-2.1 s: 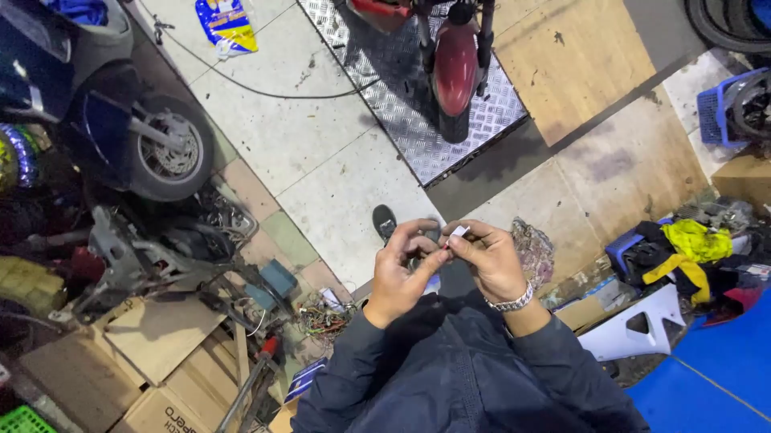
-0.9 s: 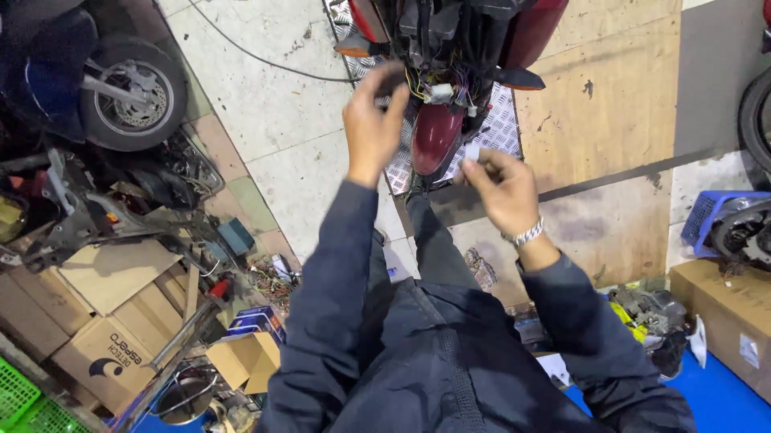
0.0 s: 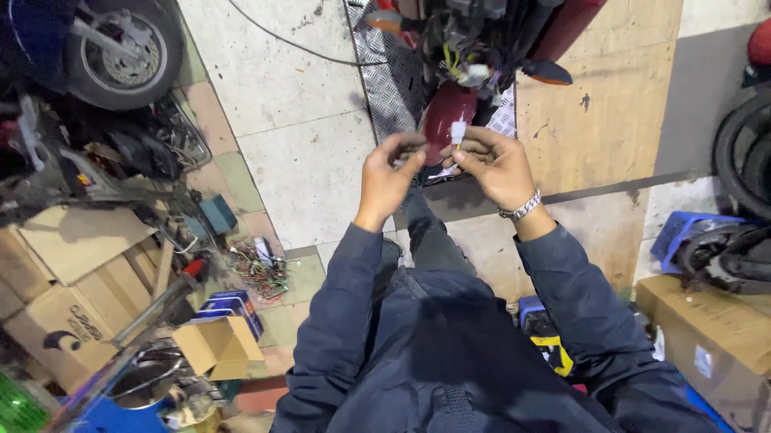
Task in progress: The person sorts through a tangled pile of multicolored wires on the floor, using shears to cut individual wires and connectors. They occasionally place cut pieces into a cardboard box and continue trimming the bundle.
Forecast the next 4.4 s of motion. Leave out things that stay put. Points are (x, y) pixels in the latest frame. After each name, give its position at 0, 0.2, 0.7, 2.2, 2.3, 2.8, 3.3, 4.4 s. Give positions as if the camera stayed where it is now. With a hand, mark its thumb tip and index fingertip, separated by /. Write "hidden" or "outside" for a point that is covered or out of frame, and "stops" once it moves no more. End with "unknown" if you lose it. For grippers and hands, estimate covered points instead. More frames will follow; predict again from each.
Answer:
white connector with short red and yellow wires: (458, 131) (402, 175) (292, 333) (286, 353) (286, 353) (337, 292) hidden hidden
tangled pile of multicolored wires: (258, 268) (258, 268) (258, 268) (258, 268) (258, 268) (258, 268) (273, 291) (285, 277)
left hand: (422, 156)/(422, 140) (403, 177)/(396, 161) (284, 339)/(278, 340) (284, 361)/(279, 360) (284, 361)/(282, 362) (305, 362)/(304, 358) (311, 315)/(311, 311) (322, 314)/(318, 308)
right hand: (457, 155)/(456, 131) (416, 192)/(403, 150) (307, 329)/(308, 322) (292, 344)/(290, 344) (291, 346)/(289, 345) (333, 284)/(333, 283) (318, 287)/(312, 289) (343, 243)/(340, 246)

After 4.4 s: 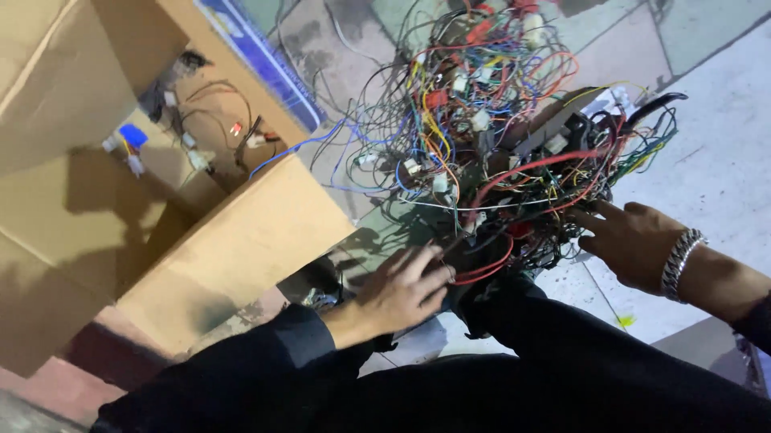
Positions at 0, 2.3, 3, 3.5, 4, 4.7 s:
white connector with short red and yellow wires: hidden outside hidden hidden hidden (655, 257)
tangled pile of multicolored wires: (500, 144) outside (751, 183) outside (770, 192) outside
left hand: (442, 289)/(451, 271) (731, 157)/(732, 135) (681, 132)/(700, 123) (705, 136)/(707, 126) (730, 82)/(731, 69) (733, 104)/(767, 78)
right hand: (613, 254)/(589, 241) outside (654, 245)/(622, 225) (639, 268)/(618, 248) (635, 272)/(612, 254) (678, 274)/(672, 269)

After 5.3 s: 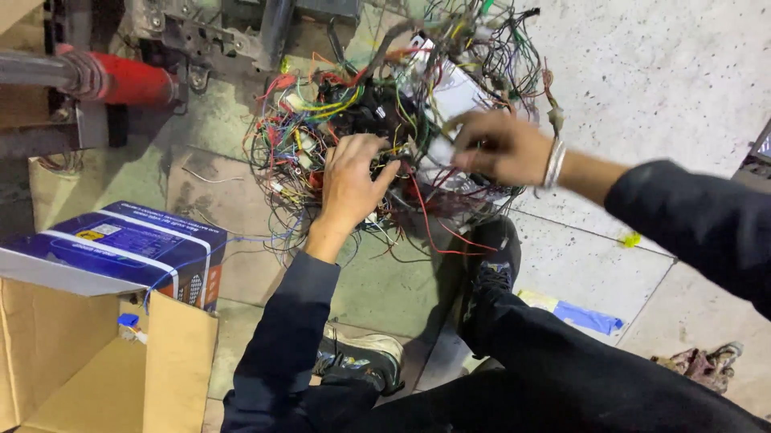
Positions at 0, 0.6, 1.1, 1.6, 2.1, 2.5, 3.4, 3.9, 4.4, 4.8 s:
white connector with short red and yellow wires: (441, 152) (494, 345) (488, 304) (497, 174) (488, 185) (492, 242) (428, 166) (473, 236) (476, 212) (478, 209)
tangled pile of multicolored wires: (398, 126) (391, 130) (402, 117) (384, 114) (366, 135) (346, 135) (336, 154) (354, 165) (353, 159) (339, 172)
left hand: (397, 162)/(386, 144) (389, 138)/(376, 132) (476, 189)/(472, 192) (493, 232)/(482, 232) (426, 112)/(415, 83) (270, 40)/(264, 36) (293, 49)/(284, 36) (296, 44)/(293, 39) (329, 47)/(311, 41) (338, 78)/(326, 73)
right hand: (456, 167)/(452, 164) (541, 337)/(490, 327) (516, 297)/(506, 299) (509, 185)/(502, 194) (505, 200)/(505, 210) (511, 252)/(510, 256) (452, 175)/(452, 170) (493, 233)/(486, 228) (501, 212)/(495, 205) (503, 213)/(496, 207)

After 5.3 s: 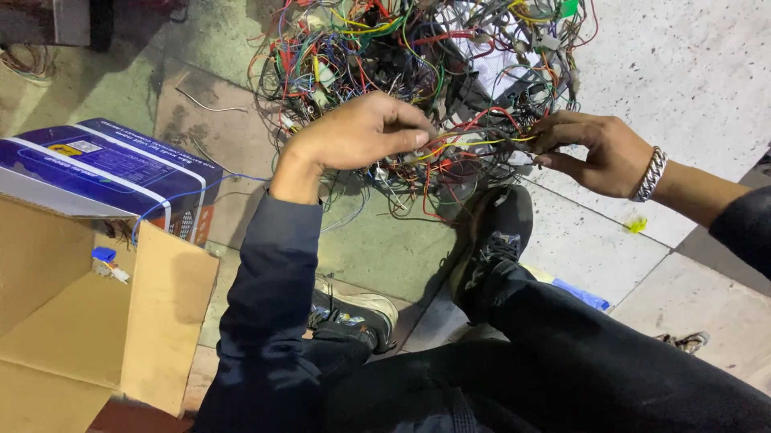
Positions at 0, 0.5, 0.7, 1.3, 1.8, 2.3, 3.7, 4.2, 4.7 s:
white connector with short red and yellow wires: (520, 159) (525, 164) (524, 171) (538, 148) (540, 126) (545, 124) (520, 162) (512, 168) (506, 192)
translucent connector with yellow wire lead: (410, 156) (407, 132) (398, 130) (389, 104) (384, 113) (412, 98) (499, 162) (495, 168) (494, 191)
left hand: (419, 140)/(430, 139) (407, 146)/(428, 122) (400, 143)/(415, 120) (394, 110)/(400, 94) (390, 125)/(397, 102) (413, 124)/(417, 95) (465, 171)/(489, 160) (467, 175)/(491, 149) (475, 181)/(499, 161)
right hand: (540, 162)/(539, 157) (547, 167)/(546, 164) (548, 176)/(543, 171) (560, 163)/(543, 157) (563, 139)/(555, 149) (565, 151)/(562, 153) (547, 170)/(539, 167) (548, 175)/(527, 163) (523, 196)/(519, 203)

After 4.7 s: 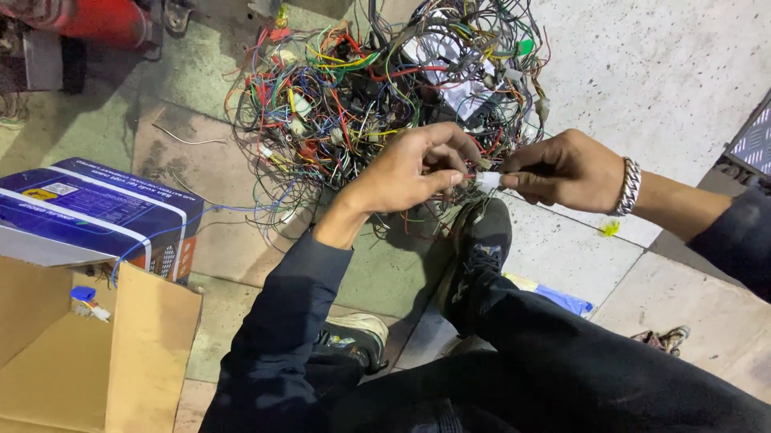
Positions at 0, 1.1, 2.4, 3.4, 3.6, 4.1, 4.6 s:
white connector with short red and yellow wires: (490, 180) (488, 108) hidden hidden hidden hidden hidden
translucent connector with yellow wire lead: (478, 180) (480, 126) hidden hidden hidden hidden hidden
left hand: (458, 174)/(479, 151) (476, 161)/(473, 139) (378, 59)/(363, 56) unknown
right hand: (507, 182)/(505, 190) (487, 190)/(475, 187) (619, 108)/(594, 116) unknown

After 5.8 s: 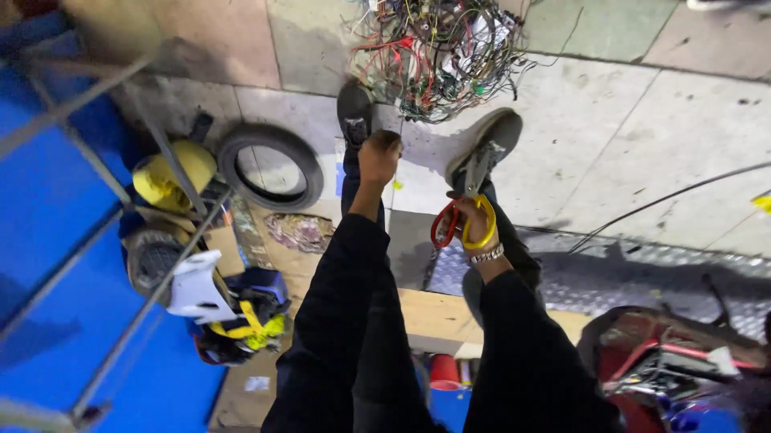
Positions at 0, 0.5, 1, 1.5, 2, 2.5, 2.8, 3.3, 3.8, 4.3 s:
white connector with short red and yellow wires: hidden hidden outside outside outside outside outside outside outside (547, 61)
tangled pile of multicolored wires: (440, 51) (440, 51) (440, 51) (440, 51) outside outside stops
translucent connector with yellow wire lead: hidden hidden hidden hidden hidden outside outside (432, 5) outside (534, 70)
shears with red and yellow handles: (467, 207) (456, 167) (456, 153) (453, 141) (451, 123) (459, 104) (473, 85) (479, 63) (477, 62) (591, 95)
left hand: (400, 140)/(400, 148) (418, 80)/(417, 80) (417, 1)/outside outside outside outside outside (447, 23)/(448, 18) (446, 20)/(447, 16) (504, 92)/(501, 98)
right hand: (460, 200)/(455, 202) (446, 174)/(440, 171) (445, 166)/(440, 160) (440, 154)/(435, 146) (434, 136)/(432, 124) (435, 119)/(437, 116) (447, 101)/(446, 94) (451, 73)/(449, 80) (447, 71)/(444, 80) (519, 105)/(552, 82)

